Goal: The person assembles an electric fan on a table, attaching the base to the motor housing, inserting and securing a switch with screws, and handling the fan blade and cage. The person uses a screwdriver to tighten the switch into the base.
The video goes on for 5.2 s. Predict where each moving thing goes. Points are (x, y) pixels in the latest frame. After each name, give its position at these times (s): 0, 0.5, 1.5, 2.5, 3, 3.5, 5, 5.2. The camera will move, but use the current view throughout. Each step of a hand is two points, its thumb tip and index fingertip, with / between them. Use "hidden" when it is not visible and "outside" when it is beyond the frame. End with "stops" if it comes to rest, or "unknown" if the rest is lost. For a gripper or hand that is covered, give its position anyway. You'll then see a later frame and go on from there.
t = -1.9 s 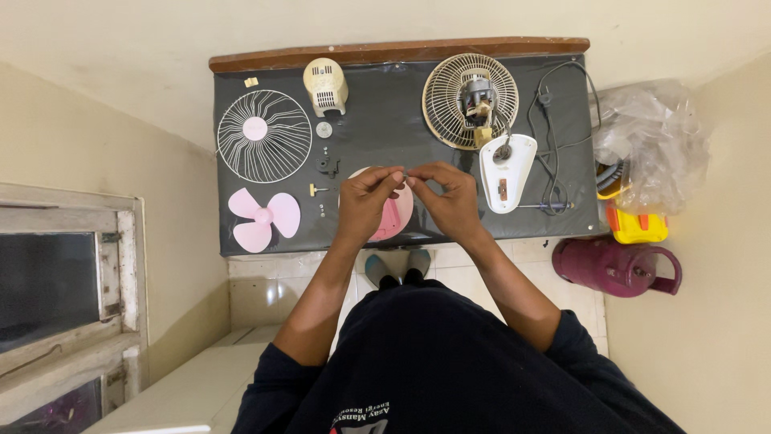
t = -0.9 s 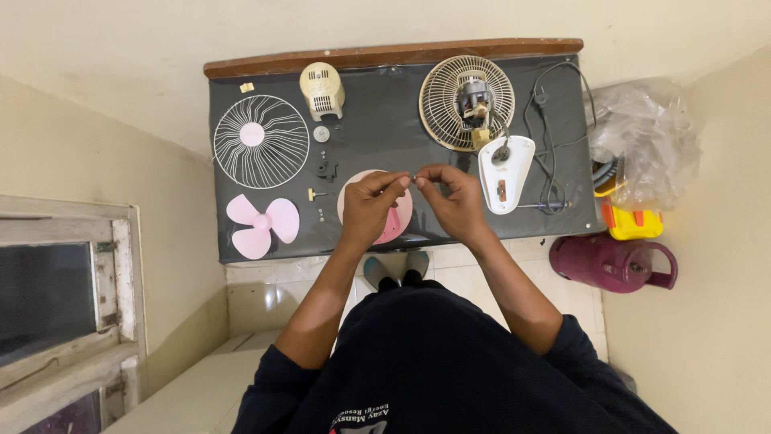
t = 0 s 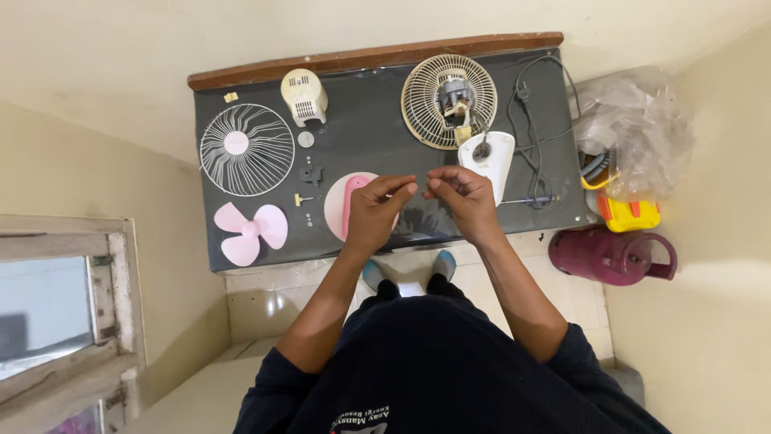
small metal screw: (428, 180) (481, 177) (528, 181) (526, 187) (510, 189) (507, 186) hidden hidden
left hand: (413, 189)/(415, 179) (475, 187)/(474, 176) (512, 188)/(509, 180) (484, 184)/(478, 171) stops
right hand: (436, 183)/(431, 174) (489, 176)/(484, 170) (538, 178)/(531, 173) (531, 188)/(526, 185) (514, 192)/(514, 186) (509, 189)/(510, 185) stops

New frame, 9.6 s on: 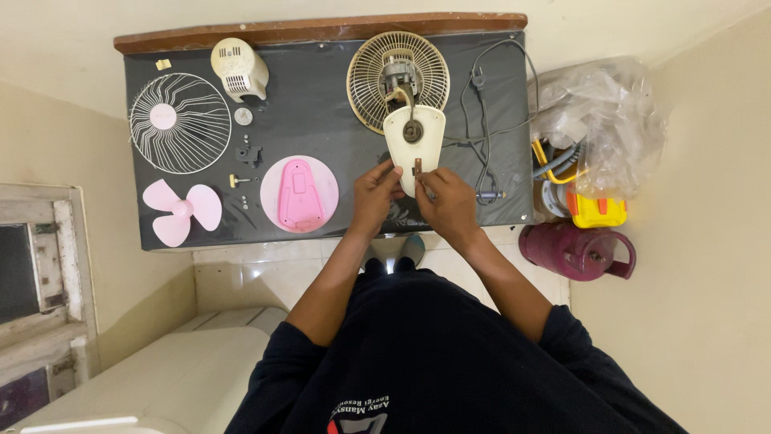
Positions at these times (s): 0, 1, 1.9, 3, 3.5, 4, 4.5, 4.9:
blue-handled screwdriver: (482, 195) (476, 195) (469, 194) (459, 198) (457, 201) (453, 201) (444, 198) (443, 197)
left hand: (399, 168)/(401, 158) (401, 169)/(402, 159) (401, 169)/(403, 159) (399, 169)/(404, 160) (401, 169)/(404, 160) (402, 169)/(405, 160) (407, 169)/(406, 160) (420, 163)/(413, 163)
right hand: (416, 182)/(419, 179) (472, 198)/(468, 189) (466, 191)/(468, 185) (459, 205)/(460, 191) (456, 208)/(454, 194) (453, 208)/(452, 196) (443, 202)/(442, 195) (442, 201)/(441, 197)

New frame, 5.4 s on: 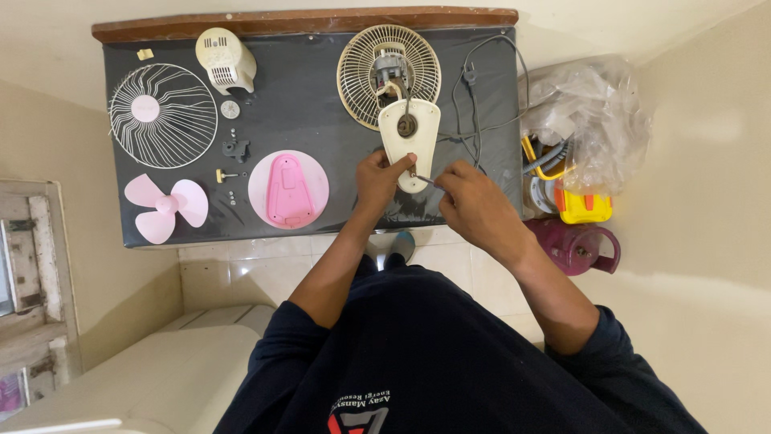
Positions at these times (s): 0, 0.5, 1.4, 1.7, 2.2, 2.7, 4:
right hand: (446, 197)/(437, 186) (441, 191)/(436, 188) (432, 186)/(445, 185) (440, 189)/(438, 178) (432, 180)/(443, 180) (432, 186)/(440, 187) (444, 191)/(437, 183)

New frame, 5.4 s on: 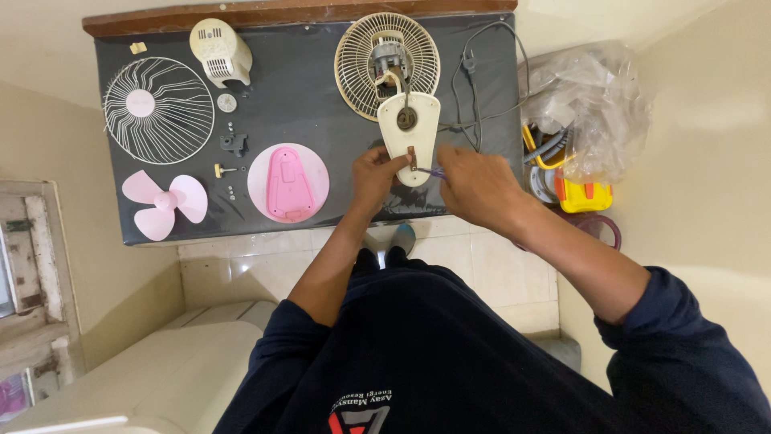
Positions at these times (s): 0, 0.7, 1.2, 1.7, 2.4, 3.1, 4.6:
right hand: (444, 178)/(449, 165) (428, 173)/(443, 173) (433, 183)/(449, 181) (444, 180)/(445, 175) (443, 185)/(446, 176) (452, 186)/(445, 174) (441, 184)/(444, 173)

